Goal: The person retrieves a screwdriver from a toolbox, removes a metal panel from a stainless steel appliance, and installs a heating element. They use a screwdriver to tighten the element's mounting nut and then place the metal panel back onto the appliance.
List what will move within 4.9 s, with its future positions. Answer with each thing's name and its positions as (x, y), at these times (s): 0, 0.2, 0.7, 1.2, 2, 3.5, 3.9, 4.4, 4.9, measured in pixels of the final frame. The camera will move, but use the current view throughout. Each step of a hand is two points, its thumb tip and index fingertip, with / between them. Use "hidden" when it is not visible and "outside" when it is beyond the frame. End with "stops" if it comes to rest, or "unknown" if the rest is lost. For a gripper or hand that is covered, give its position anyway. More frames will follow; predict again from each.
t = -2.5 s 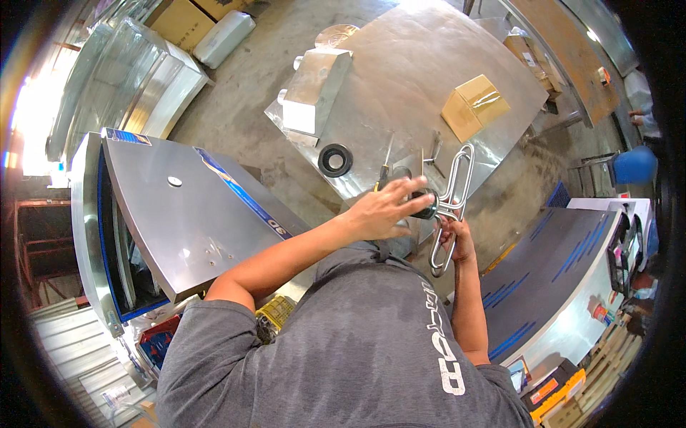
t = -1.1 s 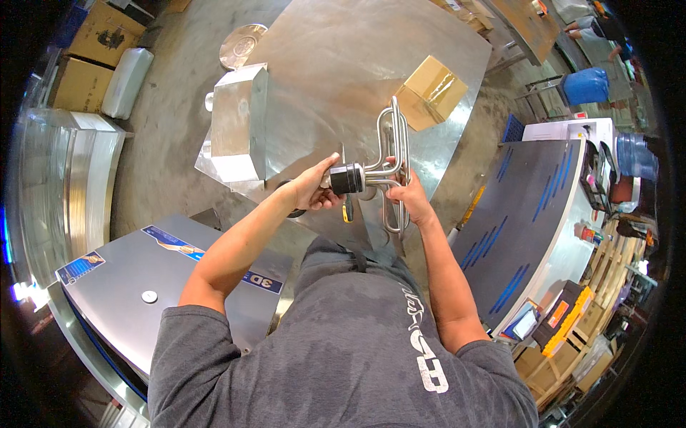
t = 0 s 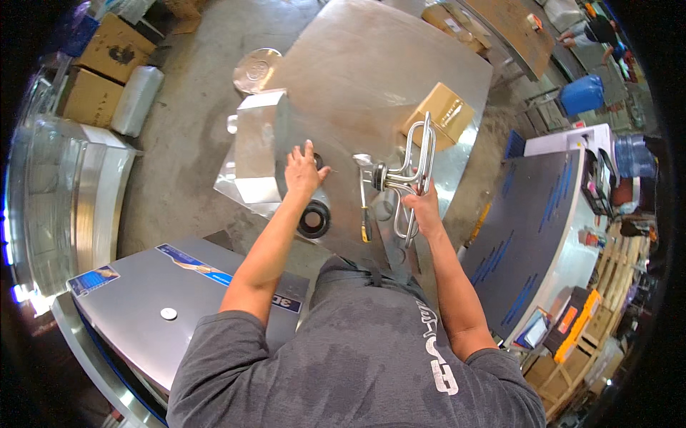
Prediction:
looped steel heating element: (414, 177) (419, 192) (347, 197) (329, 209) (336, 223) (353, 211) (353, 218) (348, 253) (348, 247)
black round terminal base: (379, 177) (394, 180) (324, 193) (313, 206) (330, 208) (400, 231) (391, 225) (369, 236) (376, 240)
T-handle socket wrench: hidden hidden (413, 181) (406, 181) (422, 184) (467, 251) (464, 256) (449, 253) (453, 268)
left hand: (325, 168)/(308, 142) (365, 191)/(349, 154) (352, 206)/(330, 178) (337, 214)/(310, 184) (353, 220)/(327, 188) (393, 237)/(403, 211) (389, 239)/(390, 207) (379, 248)/(366, 220) (384, 252)/(372, 222)
right hand: (405, 200)/(414, 175) (418, 206)/(410, 197) (407, 188)/(407, 180) (399, 174)/(404, 172) (405, 179)/(419, 160) (443, 217)/(436, 227) (433, 223)/(430, 221) (437, 233)/(434, 227) (431, 244)/(431, 243)

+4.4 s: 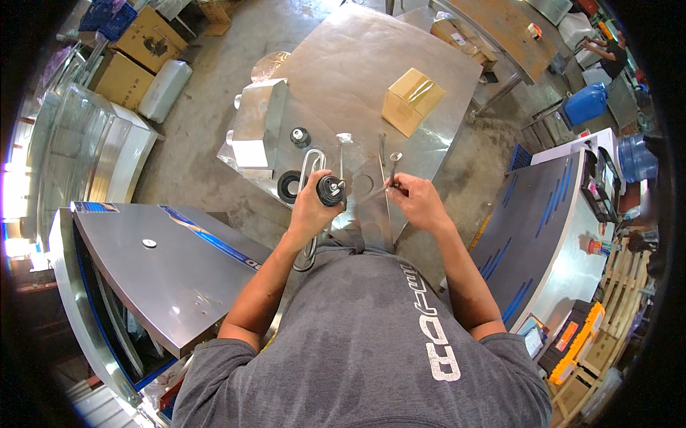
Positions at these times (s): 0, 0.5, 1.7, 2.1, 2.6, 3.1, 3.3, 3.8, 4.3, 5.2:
looped steel heating element: (310, 203) (310, 196) (303, 159) (318, 185) (312, 197) (319, 191) (319, 188) (316, 188) (304, 175) (305, 163)
black round terminal base: (330, 189) (336, 193) (344, 182) (346, 191) (335, 193) (337, 185) stops
T-handle socket wrench: (388, 186) (386, 187) (380, 181) (382, 186) (368, 161) (355, 158) (360, 166) (359, 160) (385, 184) (387, 165)
left hand: (340, 204)/(329, 174) (344, 207)/(333, 175) (338, 189)/(344, 163) (347, 207)/(351, 175) (342, 207)/(335, 178) (346, 201)/(335, 168) (348, 199)/(338, 166) (347, 197)/(338, 163) stops
right hand: (394, 189)/(393, 185) (381, 190)/(386, 196) (369, 177)/(372, 199) (374, 188)/(371, 181) (369, 194)/(359, 184) (366, 159)/(357, 153) (369, 165)/(355, 162) (363, 161)/(341, 133) (357, 165)/(359, 166) (347, 184)/(353, 178)

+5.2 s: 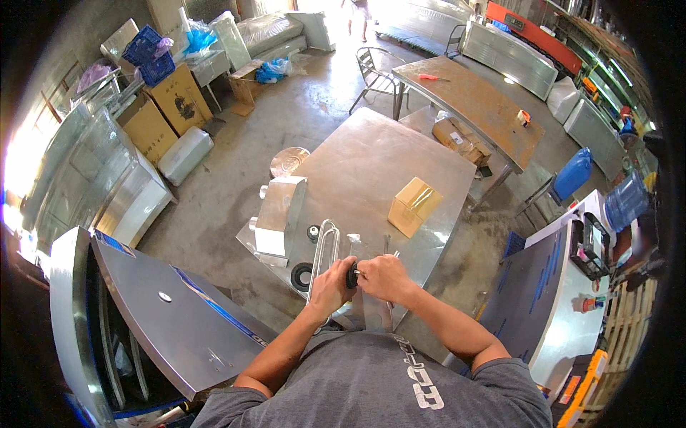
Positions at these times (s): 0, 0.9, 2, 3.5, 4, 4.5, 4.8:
T-handle socket wrench: (392, 262) (371, 277) (366, 289) (362, 288) (362, 288) (362, 294) (362, 288)
right hand: (359, 277)/(363, 272) (361, 280)/(362, 269) (354, 271)/(363, 269) (353, 270)/(367, 265) (355, 270)/(367, 267) (351, 271)/(357, 282) (348, 274)/(353, 283)

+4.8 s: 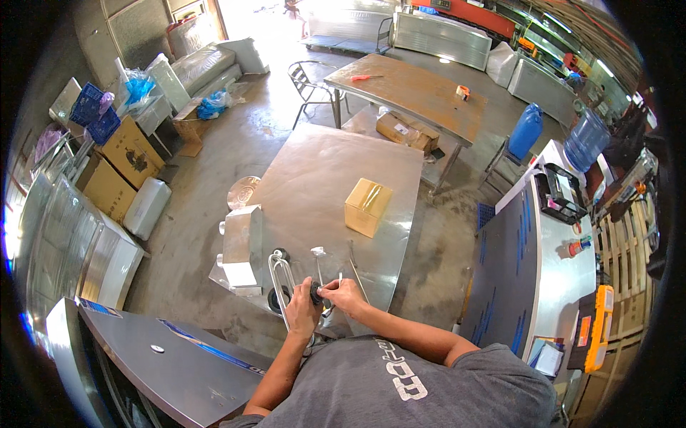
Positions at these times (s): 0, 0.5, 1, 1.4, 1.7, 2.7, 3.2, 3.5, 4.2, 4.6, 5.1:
looped steel heating element: (283, 286) (284, 291) (285, 293) (287, 294) (288, 293) (270, 341) (263, 339) (266, 343) outside outside outside
black round terminal base: (316, 292) (318, 294) (317, 296) (320, 296) (320, 295) (282, 341) (274, 339) (278, 339) (343, 427) outside (304, 421)
T-handle socket wrench: (336, 296) (335, 300) (336, 302) (338, 298) (336, 301) (336, 273) (336, 257) (320, 291) (308, 309) (317, 345) (336, 404)
black rubber ring: (278, 301) (278, 301) (278, 301) (278, 301) (278, 301) (278, 301) (278, 301) (278, 299) (283, 305) (304, 373) (297, 427)
left hand: (319, 298)/(310, 279) (324, 302)/(310, 281) (321, 301)/(310, 282) (321, 301)/(311, 281) (320, 302)/(312, 282) (295, 343)/(273, 328) (287, 341)/(265, 328) (291, 341)/(269, 328) (355, 425)/(326, 426) outside outside/(304, 416)
right hand: (318, 287)/(326, 294) (321, 290)/(327, 292) (320, 289)/(328, 296) (321, 287)/(328, 292) (322, 288)/(330, 295) (309, 280)/(311, 273) (321, 248)/(322, 240) (302, 302)/(294, 295) (301, 301)/(293, 298) (329, 369)/(319, 363) (324, 416)/(315, 416)

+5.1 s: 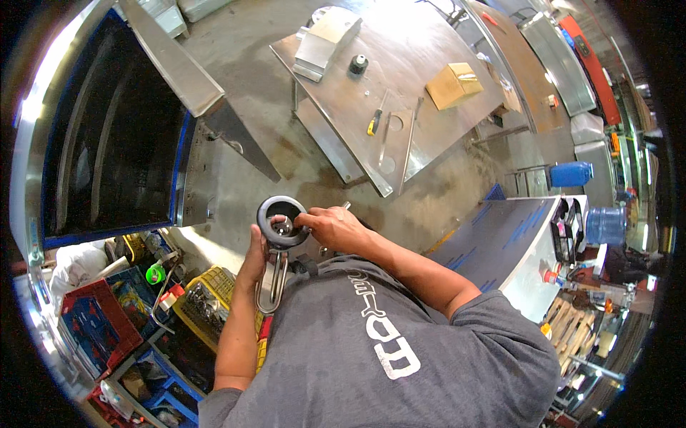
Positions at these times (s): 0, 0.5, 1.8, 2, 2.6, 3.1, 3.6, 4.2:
looped steel heating element: (273, 273) (311, 228) (307, 292) (299, 292) (305, 282) (298, 291) (236, 267) (211, 259)
black round terminal base: (281, 227) (312, 200) (291, 243) (284, 256) (290, 242) (266, 256) (202, 261) (187, 258)
T-handle socket wrench: (338, 219) (410, 160) (417, 115) (417, 112) (374, 111) (381, 96) (340, 168) (238, 208)
black rubber ring: (282, 221) (314, 193) (288, 243) (281, 253) (287, 239) (263, 257) (199, 263) (184, 260)
left hand: (253, 224)/(282, 224) (300, 195)/(314, 194) (285, 250)/(284, 243) (275, 260)/(283, 254) (280, 245)/(286, 238) (260, 265)/(265, 254) (199, 269)/(207, 257) (184, 266)/(193, 254)
right hand: (313, 229)/(304, 223) (407, 145)/(400, 145) (408, 106)/(414, 104) (414, 105)/(413, 102) (361, 103)/(368, 97) (363, 92)/(372, 90) (362, 188)/(352, 189) (227, 224)/(234, 217)

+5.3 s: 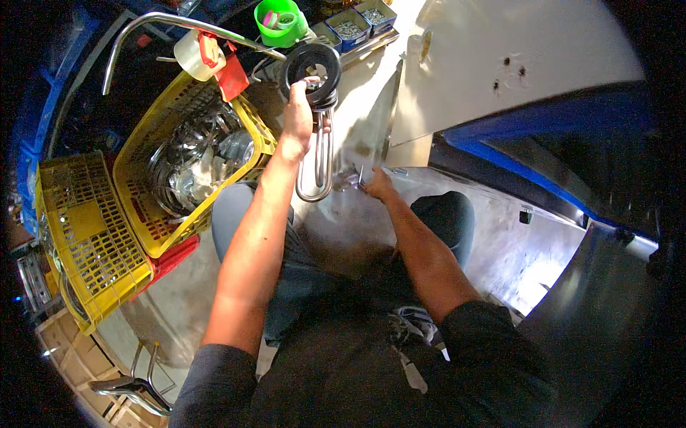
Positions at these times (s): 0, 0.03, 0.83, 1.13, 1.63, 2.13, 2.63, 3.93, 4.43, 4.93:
looped steel heating element: (317, 144) (316, 146) (429, 181) (570, 151) (548, 100) (525, 161) hidden (423, 240) (327, 159) (335, 155)
black round terminal base: (314, 83) (313, 84) (434, 285) (581, 215) (578, 98) hidden hidden hidden (298, 167) (262, 167)
black rubber ring: (311, 73) (310, 75) (221, 246) (352, 61) (402, 45) (424, 40) stops
left hand: (300, 79)/(323, 79) (299, 79)/(322, 79) (239, 233)/(185, 142) (313, 59)/(290, 43) (397, 35)/(403, 26) (408, 30)/(415, 32) (393, 15)/(405, 23) (268, 152)/(281, 140) (320, 205)/(273, 153) (280, 151)/(262, 137)
right hand: (360, 179)/(369, 171) (361, 179)/(369, 171) (428, 250)/(410, 195) (553, 176)/(538, 155) (558, 106)/(540, 95) (556, 129)/(544, 119) (554, 147)/(548, 140) (385, 272)/(406, 232) (316, 195)/(330, 155) (326, 182)/(347, 158)

